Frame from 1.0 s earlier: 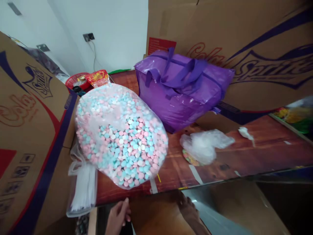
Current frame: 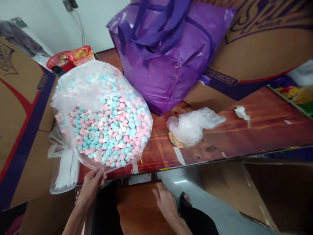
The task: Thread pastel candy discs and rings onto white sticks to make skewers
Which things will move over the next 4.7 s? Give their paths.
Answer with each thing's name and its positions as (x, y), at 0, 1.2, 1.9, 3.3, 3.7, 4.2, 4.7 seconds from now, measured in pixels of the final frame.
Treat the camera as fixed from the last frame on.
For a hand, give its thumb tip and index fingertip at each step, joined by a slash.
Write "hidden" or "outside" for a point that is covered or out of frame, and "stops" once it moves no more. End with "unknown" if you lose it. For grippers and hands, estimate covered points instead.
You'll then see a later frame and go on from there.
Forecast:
large clear bag of pastel candy discs: (103, 114) (79, 98) (91, 103) (97, 99) (95, 95) (92, 92) (90, 95)
wooden stool: (142, 210) (140, 194) stops
left hand: (105, 166)/(105, 174) (75, 127)/(77, 132) (50, 30)/(48, 35) (55, 30)/(54, 36) (48, 34)/(48, 35) (53, 34)/(51, 35) (76, 59)/(78, 64)
right hand: (157, 190)/(156, 185) (118, 129)/(125, 135) (103, 121)/(101, 107) (94, 97)/(96, 92) (90, 122)/(87, 113) unknown

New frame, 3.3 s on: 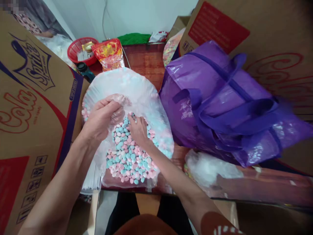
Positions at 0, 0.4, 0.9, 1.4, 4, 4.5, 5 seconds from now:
large clear bag of pastel candy discs: (130, 127) (129, 123) (129, 123) (123, 123) (126, 121) (125, 122) (124, 115)
left hand: (127, 98)/(125, 105) (120, 103)/(122, 109) (122, 98)/(123, 104) (136, 120)/(134, 121) (177, 97)/(172, 98) (145, 174)/(146, 162) (153, 146)/(150, 138)
right hand: (127, 125)/(128, 117) (116, 142)/(115, 132) unknown

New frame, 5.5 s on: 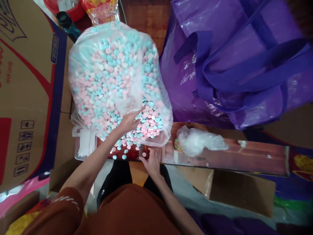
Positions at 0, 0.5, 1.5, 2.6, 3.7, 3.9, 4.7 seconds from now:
large clear bag of pastel candy discs: (120, 85) (121, 84) (124, 93) (121, 100) (127, 99) stops
left hand: (137, 121)/(142, 116) (119, 159)/(104, 146) (130, 122)/(132, 111) (79, 100)/(84, 103) outside outside (105, 226)/(108, 221)
right hand: (142, 155)/(149, 147) (132, 149)/(140, 141) (139, 120)/(136, 110) (97, 54)/(99, 59) (123, 158)/(120, 150) (125, 154)/(121, 151) (114, 169)/(108, 160)

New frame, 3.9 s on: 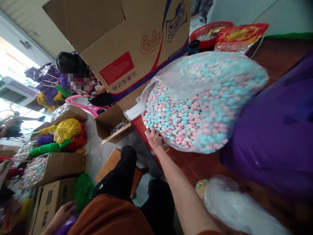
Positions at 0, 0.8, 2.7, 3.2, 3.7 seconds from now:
small clear bag of candy rings: (235, 206) (235, 206) (216, 188) (209, 203) (155, 151)
left hand: (78, 205)/(78, 205) (95, 155)/(97, 158) (204, 175)/(203, 162) (195, 200)/(199, 188) unknown
right hand: (149, 133)/(149, 130) (142, 122)/(145, 115) (226, 198)/(230, 196) unknown

